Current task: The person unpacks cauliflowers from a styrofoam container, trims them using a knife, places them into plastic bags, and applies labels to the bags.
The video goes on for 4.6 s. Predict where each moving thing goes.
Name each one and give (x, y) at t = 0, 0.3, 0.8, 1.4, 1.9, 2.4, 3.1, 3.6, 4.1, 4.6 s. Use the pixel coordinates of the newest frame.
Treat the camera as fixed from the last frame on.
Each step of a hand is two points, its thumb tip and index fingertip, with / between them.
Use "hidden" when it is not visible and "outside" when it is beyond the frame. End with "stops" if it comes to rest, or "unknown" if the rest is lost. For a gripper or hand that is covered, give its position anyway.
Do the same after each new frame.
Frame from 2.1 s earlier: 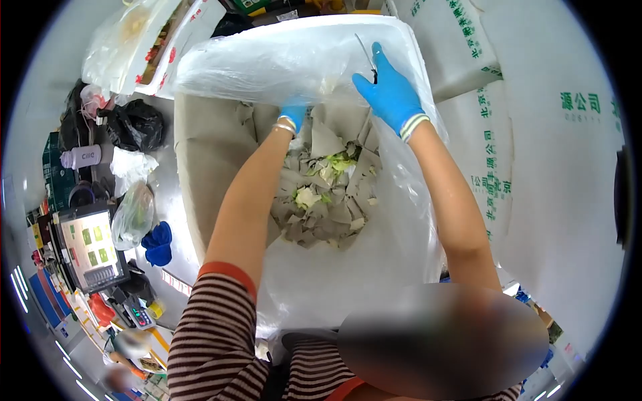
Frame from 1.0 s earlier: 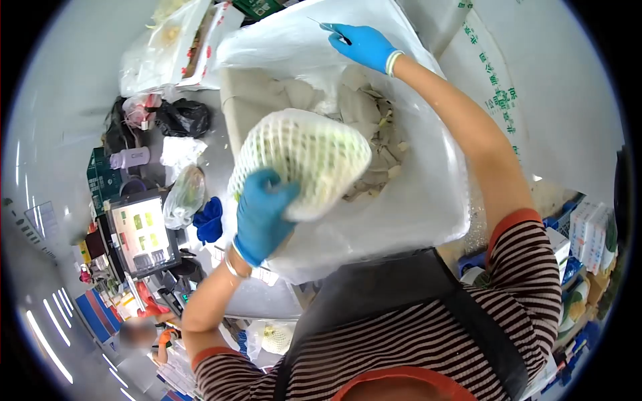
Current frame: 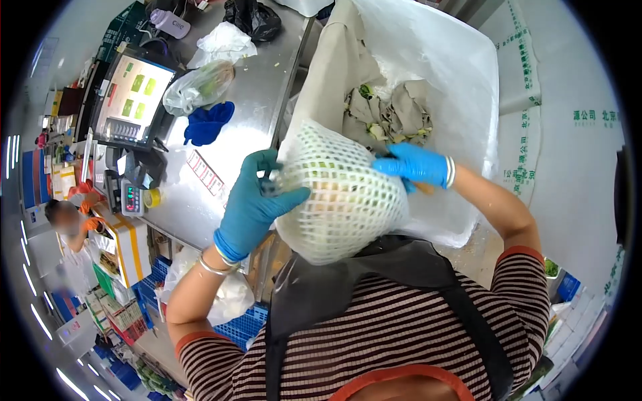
cauliflower in white foam net: (339, 192) (344, 187) (332, 181) (340, 186) (346, 174) (344, 172) (344, 178) (350, 180) (353, 183) (355, 193)
small wooden-handled knife: (406, 175) (408, 192) (390, 207) (395, 179) (377, 164) (377, 153) (409, 153) (401, 120) (467, 40) hidden
cauliflower stem with green leaf: hidden hidden hidden hidden hidden hidden (378, 133) (378, 124) (419, 66) (409, 97)
left hand: (304, 194)/(278, 155) (352, 230)/(359, 214) (355, 238)/(372, 228) (337, 234)/(347, 200) (356, 220)/(364, 185) (362, 205)/(376, 177) (359, 211)/(368, 181) (344, 205)/(368, 203) (337, 220)/(356, 223) (323, 264)/(318, 242)
right hand: (372, 166)/(384, 175) (386, 186)/(380, 184) (384, 209)/(365, 185) (409, 179)/(395, 163) (393, 159)/(392, 150) (384, 161)/(383, 159) (399, 150)/(397, 156) (386, 121)/(383, 112) (448, 48)/(444, 44) (375, 166)/(359, 164)

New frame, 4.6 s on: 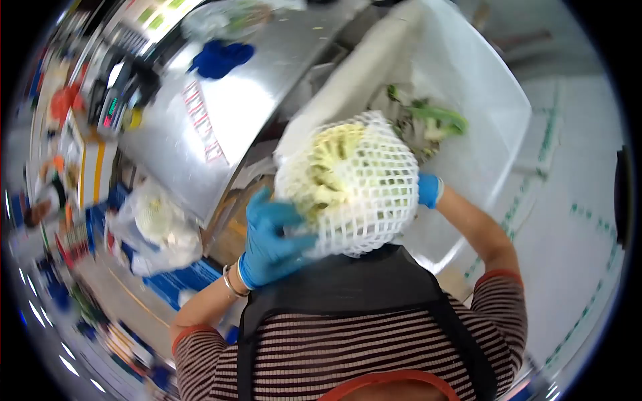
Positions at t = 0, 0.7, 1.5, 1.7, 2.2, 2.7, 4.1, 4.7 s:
cauliflower in white foam net: (346, 185) (275, 159) (164, 206) (164, 206) (164, 206) (164, 206) hidden hidden
small wooden-handled knife: hidden hidden (152, 258) (163, 251) (162, 234) (162, 205) hidden hidden
plastic bag of netted cauliflowers: (157, 229) (157, 229) (141, 248) (141, 246) (133, 240) (130, 246) hidden hidden
translucent plastic box liner: (431, 135) (431, 135) (431, 135) (431, 135) (431, 135) (431, 135) (425, 154) (427, 131)
grey packing paper sheet: (351, 80) (351, 80) (351, 80) (351, 80) (351, 80) (351, 80) (405, 148) (429, 160)
left hand: (308, 255)/(317, 233) (133, 267)/(116, 267) (142, 287)/(139, 282) (136, 284)/(133, 277) (146, 274)/(144, 266) (159, 261)/(168, 252) (377, 190)/(388, 194) (504, 169)/(518, 138)
right hand: (389, 172)/(370, 161) (216, 195)/(212, 191) (154, 269)/(158, 259) (160, 256)/(163, 249) (152, 230)/(149, 216) (180, 237)/(175, 210) (482, 225)/(481, 220) (417, 197)/(423, 188)

